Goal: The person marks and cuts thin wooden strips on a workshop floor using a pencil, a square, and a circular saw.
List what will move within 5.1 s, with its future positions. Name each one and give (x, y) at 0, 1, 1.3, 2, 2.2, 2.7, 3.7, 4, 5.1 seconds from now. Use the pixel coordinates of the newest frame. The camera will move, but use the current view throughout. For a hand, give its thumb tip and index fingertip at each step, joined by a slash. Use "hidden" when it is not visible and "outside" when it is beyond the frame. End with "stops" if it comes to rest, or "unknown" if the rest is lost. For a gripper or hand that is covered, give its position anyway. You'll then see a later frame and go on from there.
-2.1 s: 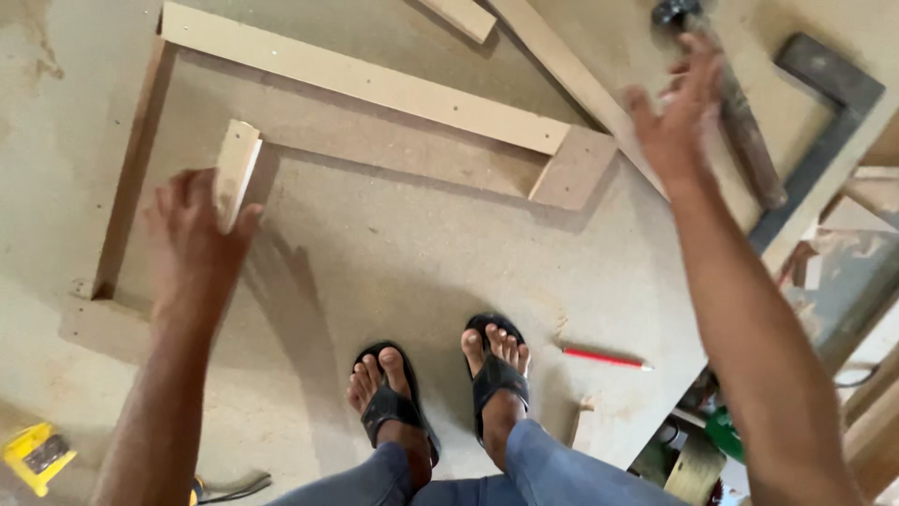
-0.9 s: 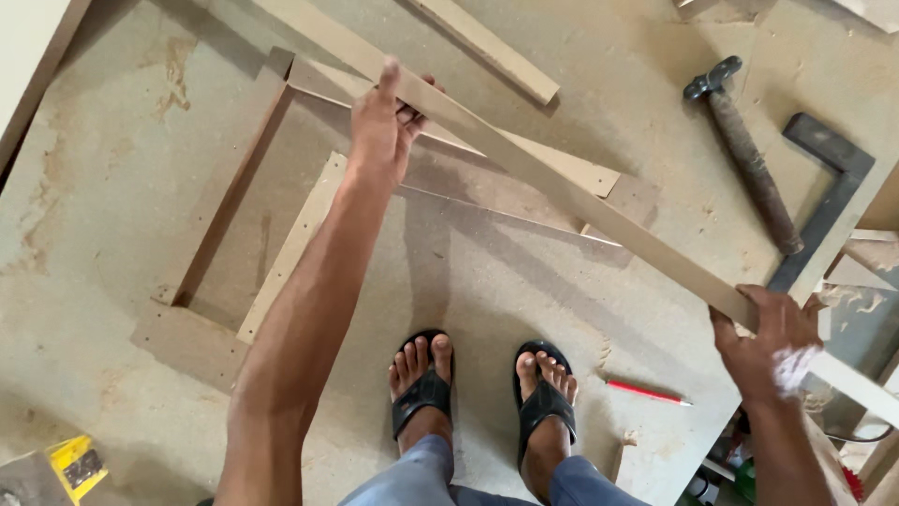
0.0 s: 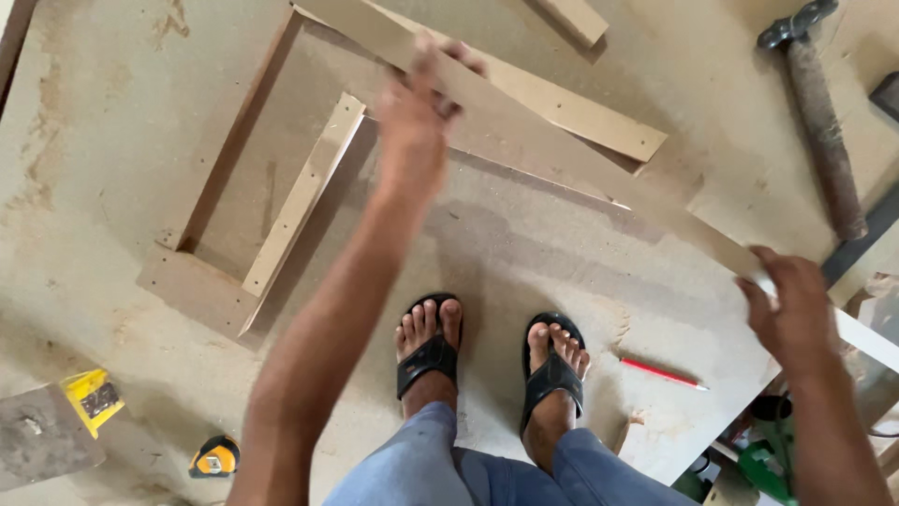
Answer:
long thin wooden strip: (604, 179) (615, 220) (661, 234) (667, 242) (666, 235) (709, 227) (792, 211) (686, 219) (681, 212)
left hand: (440, 57)/(451, 62) (400, 90)/(417, 124) (442, 115)/(461, 158) (385, 108)/(405, 141) (366, 96)/(401, 124) (525, 174)/(537, 153) (557, 197)/(566, 156) (499, 166)/(512, 120) (472, 149)/(470, 95)
right hand: (741, 278)/(754, 255) (787, 320)/(817, 296) (762, 298)/(799, 279) (763, 308)/(798, 292) (764, 304)/(803, 287) (791, 190)/(835, 191) (829, 291)/(805, 288) (878, 265)/(852, 262) outside

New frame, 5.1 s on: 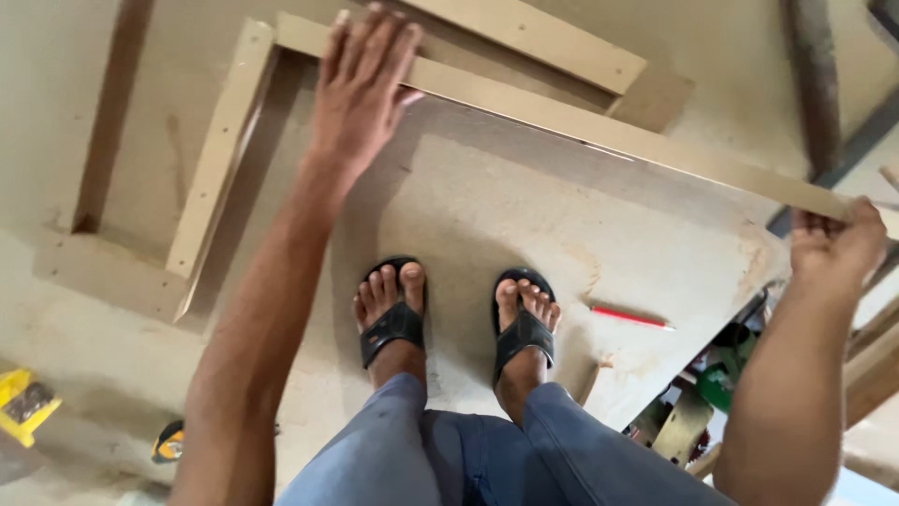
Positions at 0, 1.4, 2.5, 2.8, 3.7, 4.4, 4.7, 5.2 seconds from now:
long thin wooden strip: (653, 149) (649, 154) (668, 155) (702, 164) (699, 143) (697, 144) (685, 142) (685, 145)
left hand: (425, 91)/(415, 25) (393, 91)/(391, 22) (303, 46)/outside (315, 40)/outside (307, 41)/outside (314, 50)/outside (302, 42)/outside (284, 50)/outside
right hand: (879, 202)/(867, 204) (598, 150)/(613, 138) (601, 152)/(617, 136) (604, 150)/(619, 135) (599, 130)/(614, 116) stops

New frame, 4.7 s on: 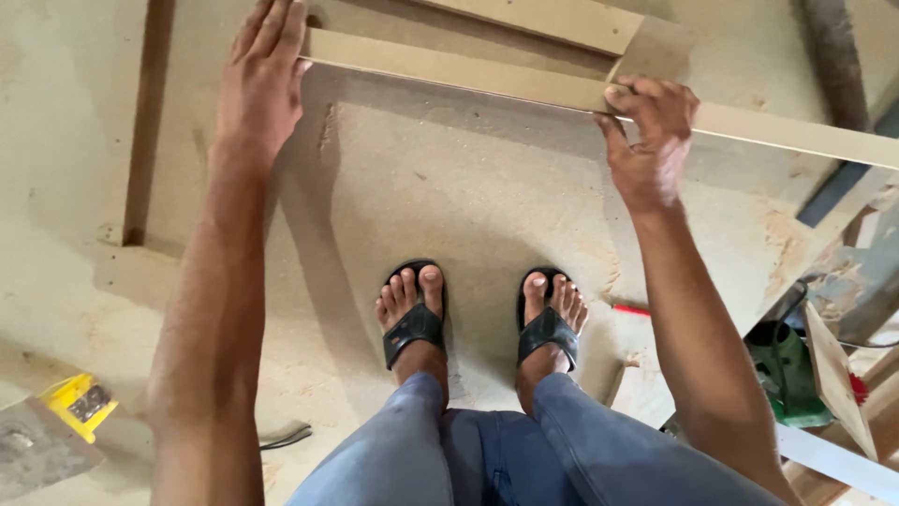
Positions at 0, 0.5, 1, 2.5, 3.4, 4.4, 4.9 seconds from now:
long thin wooden strip: (688, 117) (689, 120) (690, 118) (660, 110) (708, 127) (673, 116) (670, 114)
red pencil: (635, 311) (635, 311) (635, 311) (635, 311) (667, 325) (620, 200) (614, 195)
left hand: (304, 57)/outside (289, 67)/(297, 5) (282, 72)/outside (485, 121)/(504, 74) (489, 121)/(516, 81) (472, 113)/(505, 75) (469, 115)/(505, 75)
right hand: (592, 117)/(610, 99) (594, 115)/(610, 101) (594, 113)/(609, 100) (518, 100)/(518, 83) (659, 324)/(672, 319) (604, 153)/(614, 150) (602, 147)/(612, 150)

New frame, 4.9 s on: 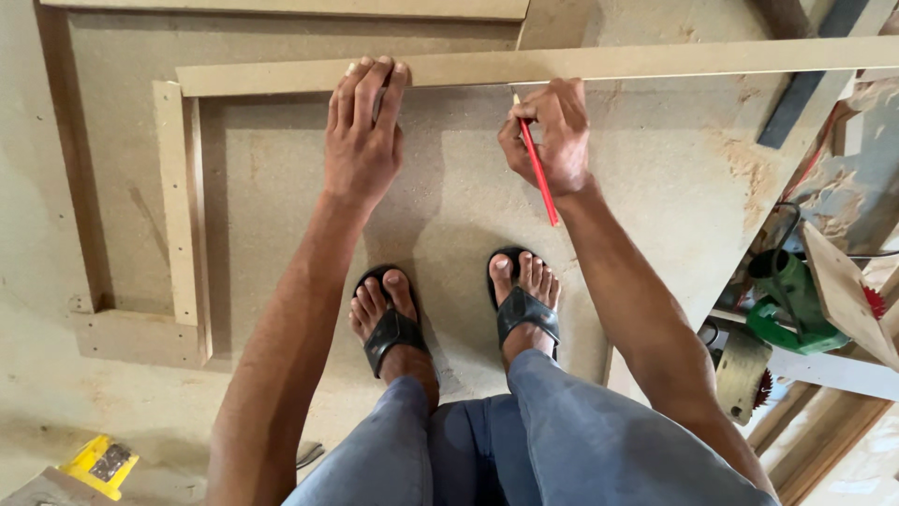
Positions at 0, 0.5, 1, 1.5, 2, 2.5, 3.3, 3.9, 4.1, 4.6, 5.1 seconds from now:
long thin wooden strip: (579, 63) (578, 64) (576, 64) (576, 65) (576, 65) (575, 65) (568, 64) (580, 68) (572, 65) (560, 46) (557, 42)
red pencil: (535, 160) (538, 153) (537, 154) (537, 154) (538, 154) (538, 154) (571, 158) (616, 110) (634, 88) (610, 89) (582, 38)
left hand: (384, 114)/(401, 67) (382, 115)/(401, 67) (384, 116)/(402, 69) (383, 115)/(402, 69) (383, 114)/(401, 68) (384, 114)/(402, 67) (386, 103)/(399, 65) (413, 94)/(397, 70) (411, 76)/(397, 60) (416, 48)/(390, 58) (414, 52)/(392, 58)
right hand: (519, 113)/(526, 114) (521, 112)/(525, 111) (523, 112)/(525, 111) (523, 112)/(524, 113) (524, 110)/(525, 112) (522, 108)/(524, 110) (556, 100)/(553, 96) (572, 89)/(598, 49) (581, 81)/(607, 53) (587, 54)/(580, 26) (537, 59)/(532, 44)

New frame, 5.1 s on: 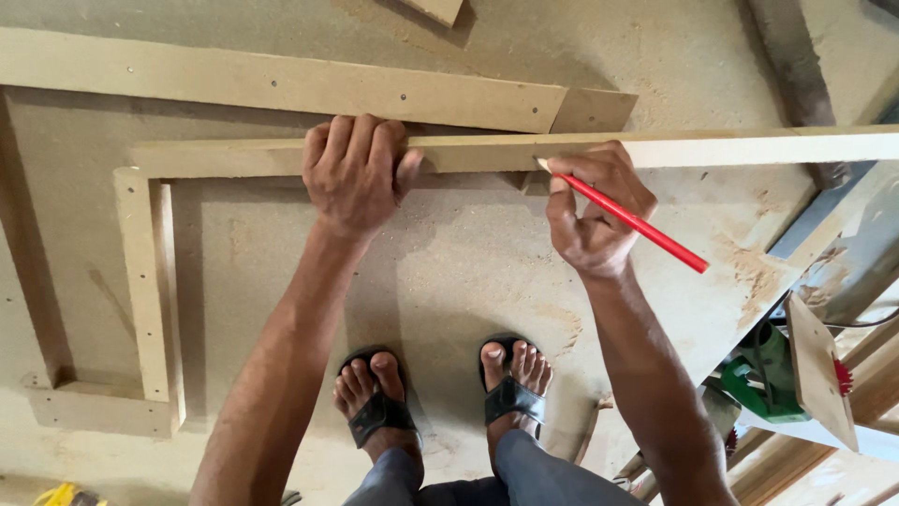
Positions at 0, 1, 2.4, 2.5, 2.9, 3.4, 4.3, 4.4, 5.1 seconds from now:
long thin wooden strip: (583, 150) (585, 153) (587, 153) (590, 160) (636, 170) (635, 159) (616, 207) (629, 219) (671, 144)
red pencil: (622, 215) (618, 216) (634, 214) (645, 250) (796, 255) (817, 225) (816, 208) (814, 234) (701, 397)
dark metal try square: (860, 162) (860, 162) (860, 162) (860, 162) (860, 162) outside (892, 160) (895, 189) (821, 379)
left hand: (422, 150)/(394, 135) (420, 152)/(394, 135) (417, 151)/(392, 135) (418, 154)/(392, 137) (445, 175)/(394, 142) (438, 183)/(387, 133) (452, 230)/(420, 202) (460, 249)/(413, 234) (480, 186)/(484, 120)
right hand: (560, 174)/(557, 162) (565, 169)/(558, 160) (583, 170)/(582, 159) (629, 188)/(624, 173) (802, 236)/(870, 234) (798, 213)/(836, 210) (788, 209)/(810, 212) (787, 229)/(813, 227) (687, 365)/(699, 380)

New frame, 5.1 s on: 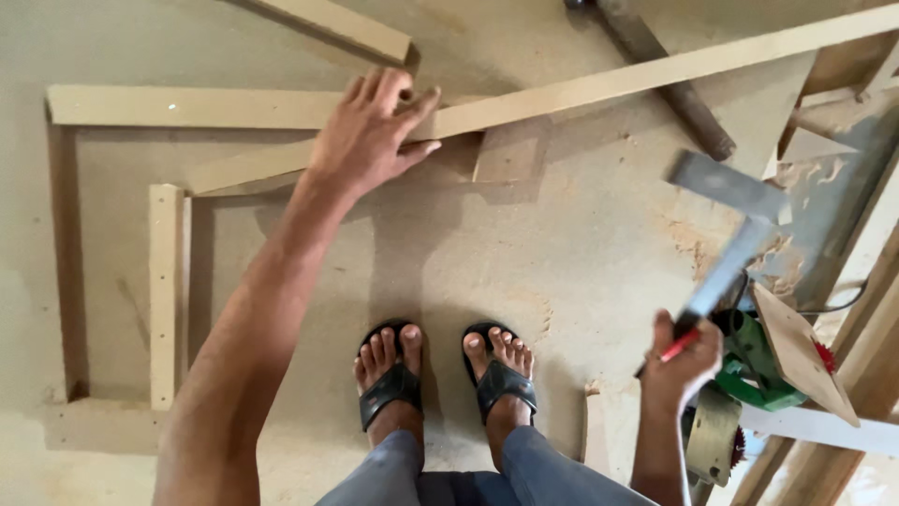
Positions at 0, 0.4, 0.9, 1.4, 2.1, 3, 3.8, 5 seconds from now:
long thin wooden strip: (562, 96) (560, 104) (553, 103) (551, 104) (548, 106) (541, 103) (538, 99) (549, 113)
red pencil: (681, 343) (546, 240) (493, 248) (493, 248) (492, 254) (546, 173) (527, 167) (480, 253)
dark metal try square: (737, 250) (552, 112) (491, 132) (489, 133) (488, 133) (481, 136) (480, 134) (466, 148)
left hand: (433, 153)/(426, 102) (433, 159)/(401, 50) (430, 153)/(411, 68) (428, 150)/(412, 68) (414, 115)/(412, 68) (418, 109)/(409, 70) (417, 109)/(407, 70) (421, 125)/(375, 85)
right hand: (658, 313)/(675, 328) (528, 222)/(552, 215) (474, 230)/(501, 219) (478, 228)/(500, 220) (475, 230)/(496, 226) (527, 143)/(525, 127) (506, 132)/(502, 128) (458, 238)/(491, 204)

